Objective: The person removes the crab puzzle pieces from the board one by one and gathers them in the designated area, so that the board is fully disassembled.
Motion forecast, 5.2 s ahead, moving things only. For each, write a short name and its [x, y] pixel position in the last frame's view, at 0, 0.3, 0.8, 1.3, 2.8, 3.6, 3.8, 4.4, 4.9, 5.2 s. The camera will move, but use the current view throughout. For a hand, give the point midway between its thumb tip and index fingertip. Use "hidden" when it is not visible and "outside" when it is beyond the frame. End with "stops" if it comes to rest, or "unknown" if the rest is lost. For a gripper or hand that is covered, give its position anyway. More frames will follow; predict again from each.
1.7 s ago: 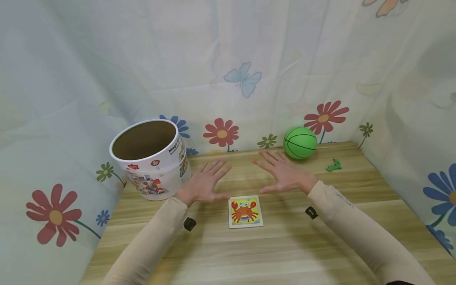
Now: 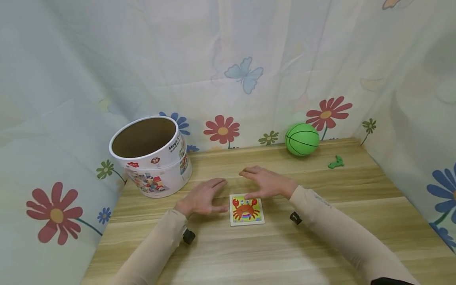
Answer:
left hand: [224, 193] [224, 195] [225, 200] [226, 203] unknown
right hand: [237, 184] [235, 188] [235, 193] [232, 196] [231, 200] stops

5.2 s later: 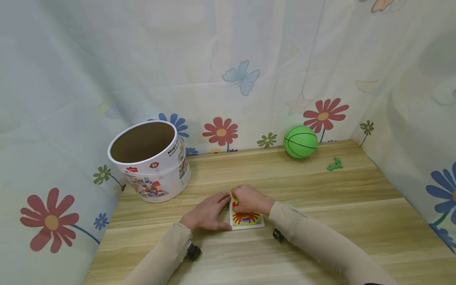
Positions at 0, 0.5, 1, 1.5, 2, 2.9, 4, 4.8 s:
puzzle piece with red crab claw: [235, 203] [235, 203] [236, 201] [237, 201] [242, 197] [257, 192] [269, 194] [270, 194]
right hand: [231, 203] [231, 202] [231, 202] [231, 201] [235, 197] [251, 191] [264, 194] [264, 195]

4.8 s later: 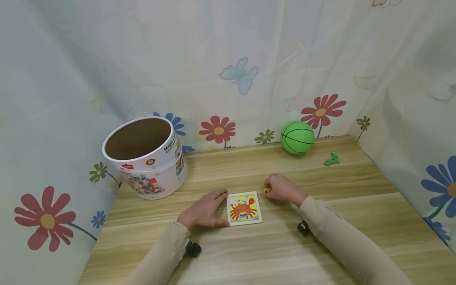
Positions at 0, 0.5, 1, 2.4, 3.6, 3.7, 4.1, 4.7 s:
right hand: [261, 192] [261, 191] [261, 191] [260, 191] [238, 193] [237, 194] [233, 195] [232, 197]

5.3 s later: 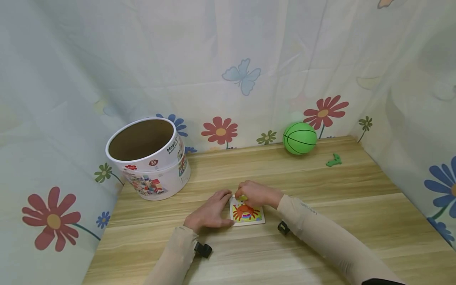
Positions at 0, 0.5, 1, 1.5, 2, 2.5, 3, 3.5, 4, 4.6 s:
puzzle piece with crab eyes: [243, 199] [243, 198] [243, 199] [244, 197] [245, 197] [245, 196] [244, 196] [244, 195] [244, 194] [250, 191]
right hand: [236, 199] [236, 200] [236, 200] [236, 199] [237, 197] [237, 197] [237, 196] [237, 196] [237, 194] [242, 190]

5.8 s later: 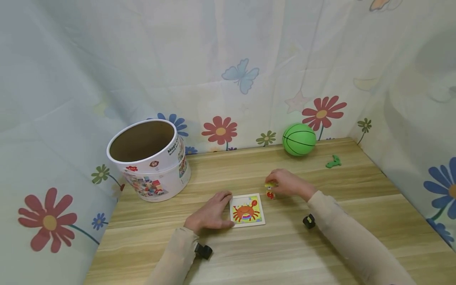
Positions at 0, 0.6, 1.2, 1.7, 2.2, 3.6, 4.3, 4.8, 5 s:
puzzle piece with crab eyes: [270, 186] [277, 190] [281, 193] [282, 192] [281, 192] [281, 194] hidden hidden hidden
right hand: [263, 185] [272, 188] [275, 190] [275, 191] [274, 191] [263, 185] [251, 190] [247, 196] [246, 197]

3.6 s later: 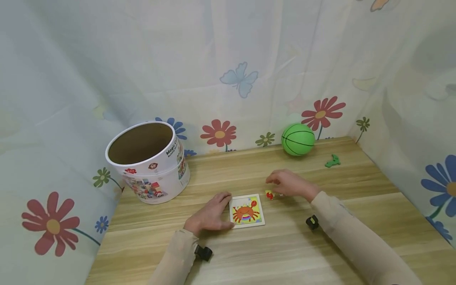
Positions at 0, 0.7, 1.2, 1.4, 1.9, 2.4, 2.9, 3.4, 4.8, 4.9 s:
right hand: [263, 186] [251, 191] [247, 197] [246, 198] stops

